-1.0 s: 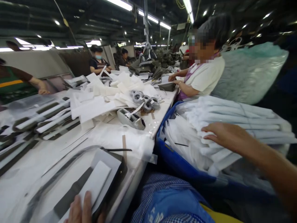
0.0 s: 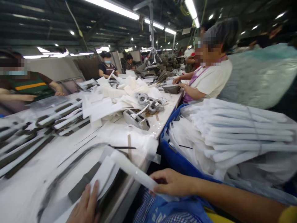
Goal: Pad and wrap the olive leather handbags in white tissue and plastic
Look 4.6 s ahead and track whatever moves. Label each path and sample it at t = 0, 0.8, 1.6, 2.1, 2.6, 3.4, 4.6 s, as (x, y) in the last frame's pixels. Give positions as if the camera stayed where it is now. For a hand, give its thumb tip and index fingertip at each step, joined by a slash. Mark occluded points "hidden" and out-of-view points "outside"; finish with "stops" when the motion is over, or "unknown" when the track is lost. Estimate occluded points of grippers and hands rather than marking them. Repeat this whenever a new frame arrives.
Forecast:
olive leather handbag: (93, 186) (86, 189) (88, 187) (90, 188) (85, 192) (79, 200) (68, 196)
white foam pad: (97, 185) (89, 191) (92, 192) (93, 190) (85, 200) (71, 211) (49, 221)
translucent white wrapping strip: (137, 173) (118, 179) (125, 173) (134, 167) (136, 170) (141, 156) (136, 158)
left hand: (95, 205)/(98, 185) (102, 210)/(95, 181) (109, 192)/(107, 175) (109, 192)/(107, 176) (104, 200)/(97, 185) (90, 210)/(87, 193) (82, 205)/(57, 202)
right hand: (153, 191)/(149, 190) (112, 196)/(103, 202) (121, 173)/(109, 178) (133, 170)/(131, 158) (121, 179)/(120, 166) (129, 151)/(129, 155) (130, 157)/(128, 158)

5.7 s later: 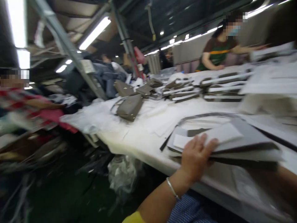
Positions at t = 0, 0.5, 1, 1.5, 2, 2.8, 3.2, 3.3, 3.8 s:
olive leather handbag: (218, 138) (213, 136) (208, 135) (215, 144) (214, 149) (211, 146) stops
white foam pad: (211, 137) (205, 135) (199, 134) (209, 142) (214, 153) (213, 152) (209, 151) (209, 150) (213, 150)
translucent white wrapping strip: hidden hidden (238, 181) (239, 188) (252, 142) (226, 133) (242, 159) (247, 165) (247, 166)

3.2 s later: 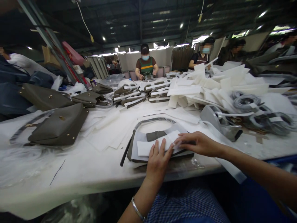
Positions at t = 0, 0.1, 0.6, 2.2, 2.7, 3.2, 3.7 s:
translucent white wrapping strip: (176, 142) (179, 146) (180, 146) (177, 136) stops
right hand: (181, 146)/(174, 143) (185, 153)/(176, 152) (192, 177)/(183, 169) (177, 140)/(174, 138) unknown

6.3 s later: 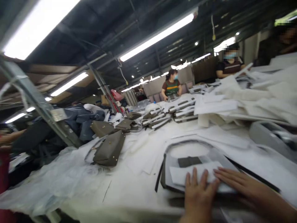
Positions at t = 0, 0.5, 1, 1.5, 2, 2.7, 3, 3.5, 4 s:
translucent white wrapping strip: (218, 173) (219, 177) (216, 171) (215, 172) (218, 175) (228, 191) outside outside (229, 188)
left hand: (211, 190)/(218, 181) (222, 193)/(216, 175) (222, 193)/(223, 179) (221, 194)/(225, 180) (222, 196)/(226, 182) (222, 196)/(224, 180) (221, 194)/(224, 180) (224, 196)/(227, 181) (225, 195)/(227, 187)
right hand: (236, 189)/(215, 176) (228, 193)/(215, 175) (205, 164)/(199, 157) (205, 163)/(209, 165) (214, 169)/(212, 169) (240, 222)/(228, 218) outside outside (229, 181)/(226, 182)

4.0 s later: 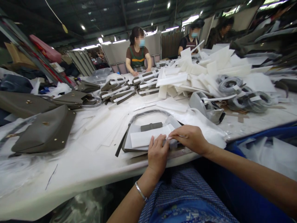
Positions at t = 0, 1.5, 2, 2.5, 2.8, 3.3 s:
right hand: (171, 135)/(169, 136) (213, 103)/(216, 107) (204, 99)/(211, 104) unknown

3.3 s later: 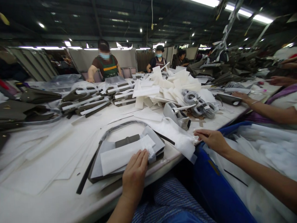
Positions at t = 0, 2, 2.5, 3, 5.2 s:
olive leather handbag: (127, 152) (134, 150) (133, 149) stops
white foam pad: (127, 155) (135, 155) (135, 153) (134, 150) (133, 150)
translucent white wrapping strip: (149, 147) hidden hidden (147, 145) (150, 140)
left hand: (144, 162)/(148, 152) (150, 152)/(148, 157) unknown

